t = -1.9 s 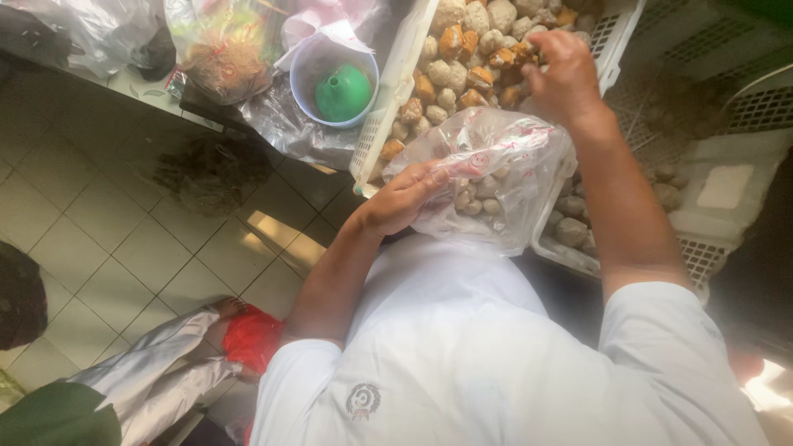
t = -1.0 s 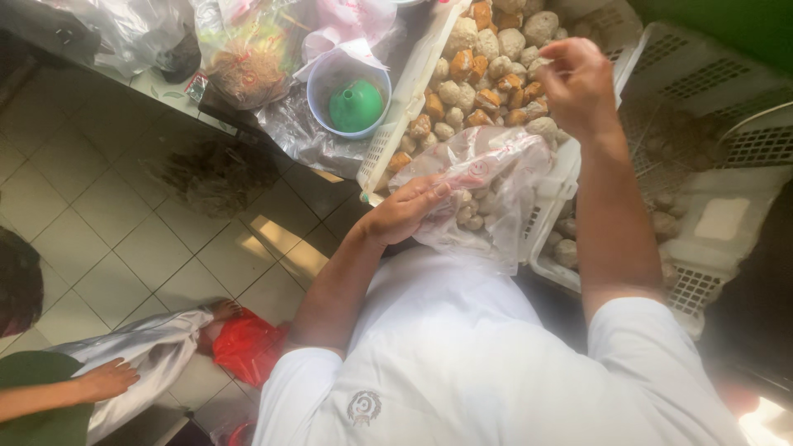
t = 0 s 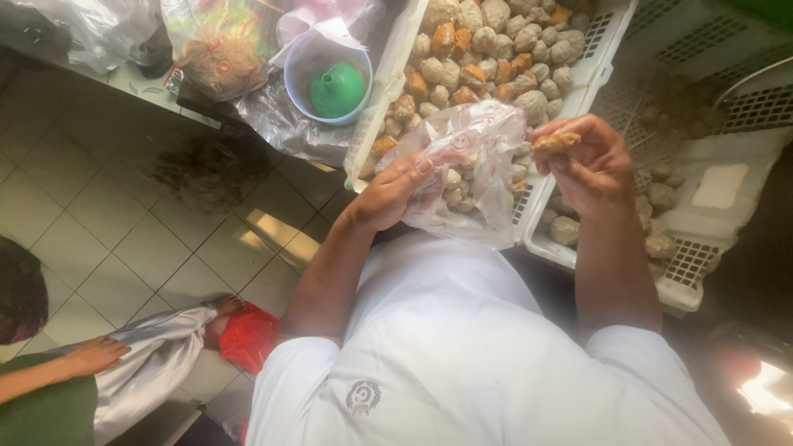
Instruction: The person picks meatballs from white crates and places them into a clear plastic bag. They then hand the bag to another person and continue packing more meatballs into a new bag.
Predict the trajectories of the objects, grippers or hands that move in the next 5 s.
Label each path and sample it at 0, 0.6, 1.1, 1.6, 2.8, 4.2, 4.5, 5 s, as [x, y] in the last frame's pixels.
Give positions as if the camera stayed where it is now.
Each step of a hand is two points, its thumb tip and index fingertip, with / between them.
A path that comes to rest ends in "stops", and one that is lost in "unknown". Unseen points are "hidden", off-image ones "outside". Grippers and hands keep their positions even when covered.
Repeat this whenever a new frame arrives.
clear plastic bag: [466, 173] [461, 178] [449, 177] [447, 171] [459, 178] [454, 176] [449, 170] [456, 179]
left hand: [431, 163]/[464, 160] [434, 179]/[464, 180] [424, 174]/[458, 170] [414, 164]/[452, 147] [436, 195]/[469, 191] [424, 179]/[457, 155] [419, 196]/[452, 195] [417, 186]/[448, 172]
right hand: [559, 159]/[557, 141] [506, 60]/[507, 64] [451, 69]/[462, 45] [480, 207]/[475, 187] [503, 106]/[502, 88] [514, 180]/[517, 172] [514, 94]/[519, 92] [492, 111]/[495, 99]

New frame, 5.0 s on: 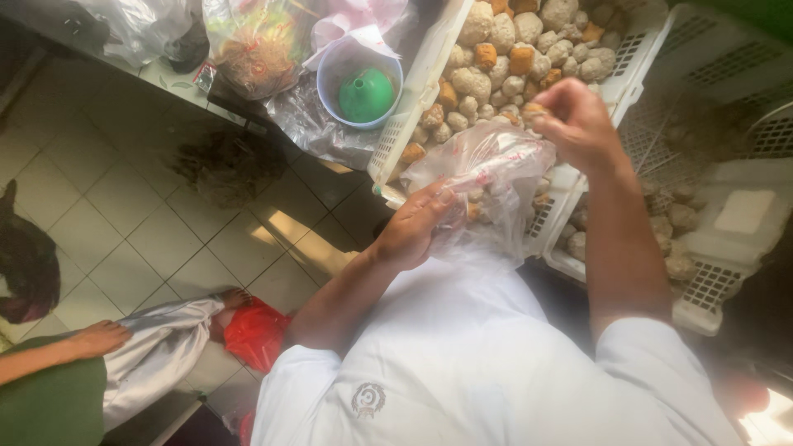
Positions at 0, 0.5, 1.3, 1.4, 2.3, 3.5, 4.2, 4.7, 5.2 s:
left hand: [449, 192]/[480, 180] [440, 183]/[472, 157] [444, 194]/[474, 177] [438, 192]/[469, 174] [432, 187]/[460, 167] [425, 194]/[450, 172] [417, 193]/[441, 172] [431, 191]/[459, 171] [444, 199]/[471, 174]
right hand: [527, 122]/[531, 110] [462, 233]/[456, 217] [506, 57]/[519, 36] [520, 56]/[531, 42] [538, 91]/[561, 68] [552, 101]/[556, 82] [524, 106]/[545, 66] [528, 100]/[528, 81] [507, 114]/[507, 117]

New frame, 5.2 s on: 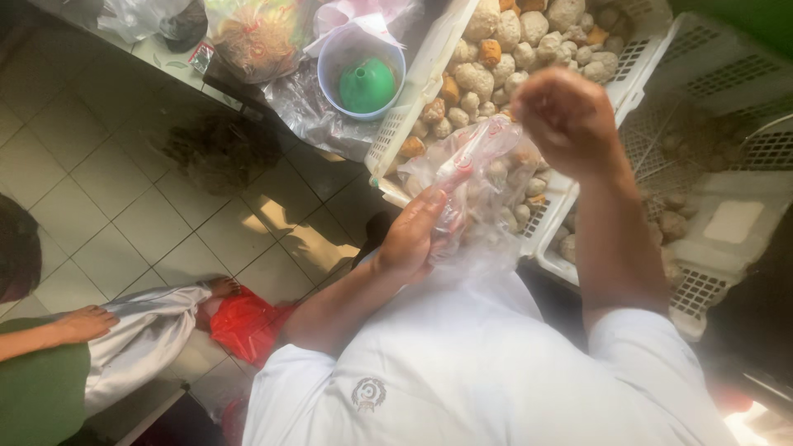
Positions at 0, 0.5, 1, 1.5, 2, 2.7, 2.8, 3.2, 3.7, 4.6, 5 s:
clear plastic bag: [477, 192] [465, 194] [471, 192] [493, 198] [470, 200] [477, 193] [480, 192] [473, 190] [477, 195] [473, 200] [473, 189]
left hand: [441, 196]/[469, 172] [431, 194]/[460, 172] [425, 190]/[448, 171] [456, 208]/[485, 206] [441, 196]/[470, 185] [443, 200]/[473, 183] [442, 201]/[473, 185] [437, 201]/[466, 184] [434, 198]/[460, 173] [450, 199]/[479, 180] [437, 194]/[461, 169]
right hand: [508, 113]/[508, 116] [457, 82]/[445, 67] [465, 194]/[461, 182] [534, 209]/[534, 195] [441, 104]/[448, 102] [514, 179]/[511, 176] [533, 104]/[536, 111] [488, 48]/[492, 35] [483, 96]/[491, 99] [464, 104]/[461, 94] [492, 168]/[484, 163]

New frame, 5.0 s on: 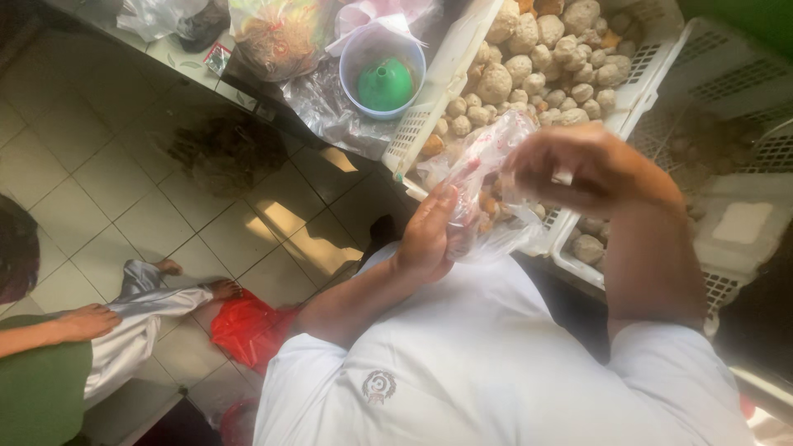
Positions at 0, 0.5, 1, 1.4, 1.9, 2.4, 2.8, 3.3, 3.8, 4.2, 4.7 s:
clear plastic bag: [486, 188] [490, 191] [482, 198] [517, 185] [547, 188] [538, 178] [540, 173] [533, 184] [533, 184] [530, 185] [538, 181]
left hand: [451, 193]/[474, 169] [452, 198]/[476, 172] [445, 191]/[470, 166] [476, 185]/[503, 157] [477, 176]/[496, 144] [469, 164]/[486, 138] [479, 154]/[501, 134] [460, 163]/[489, 139] [460, 165]/[487, 139] [471, 164]/[496, 136] [469, 169]/[489, 144]
right hand: [507, 166]/[499, 162] [496, 74]/[485, 59] [473, 75]/[466, 63] [534, 204]/[541, 177] [631, 118]/[624, 115] [619, 45]/[631, 28] [646, 145]/[654, 134] [603, 46]/[602, 24] [615, 37]/[639, 25] [552, 190]/[550, 173] [627, 50]/[628, 48]

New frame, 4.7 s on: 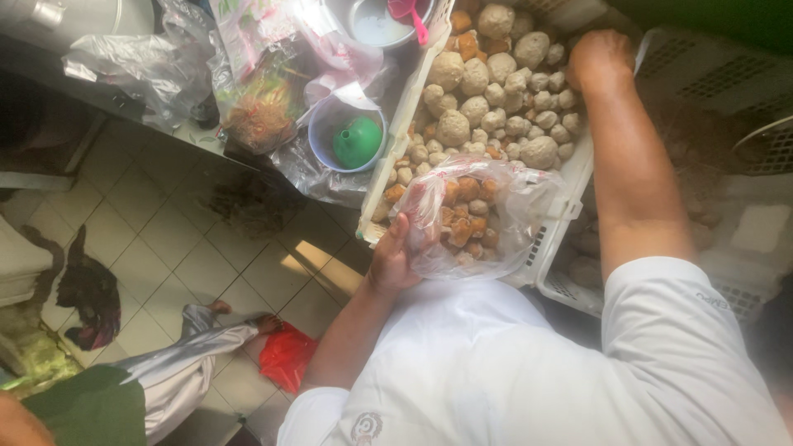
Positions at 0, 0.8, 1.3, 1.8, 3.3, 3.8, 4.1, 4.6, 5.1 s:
clear plastic bag: [473, 218] [461, 224] [450, 226] [464, 222] [456, 222] stops
right hand: [583, 67]/[585, 64] [467, 171]/[474, 168] [410, 106]/[406, 78] [553, 99]/[573, 71] [476, 65]/[476, 56] [460, 79]/[464, 60] [495, 69]/[495, 58] [499, 70]/[494, 54] [496, 60]/[505, 42]

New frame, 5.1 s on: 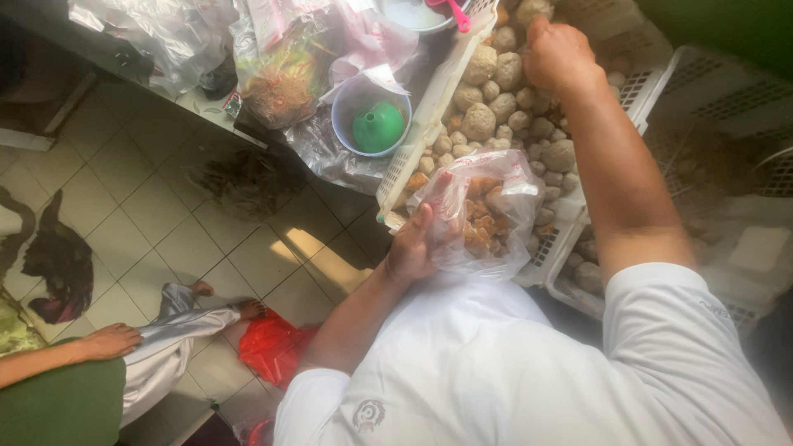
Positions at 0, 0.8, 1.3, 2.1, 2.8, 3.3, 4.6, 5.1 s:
clear plastic bag: [481, 216] [492, 209] [486, 221] [479, 218] [466, 222] [461, 217] [456, 191] [438, 139]
left hand: [425, 206]/[453, 176] [432, 201]/[456, 169] [431, 211]/[455, 178] [405, 273]/[418, 274] [433, 279]/[446, 267] [433, 267]/[453, 245] [371, 174]/[382, 156] [402, 103]/[400, 73]
right hand: [525, 54]/[535, 37] [579, 236]/[560, 221] [552, 233]/[552, 229] [549, 148]/[545, 147] [455, 142]/[447, 128] [469, 138]/[453, 134] [531, 216]/[559, 183] [580, 153]/[600, 135]

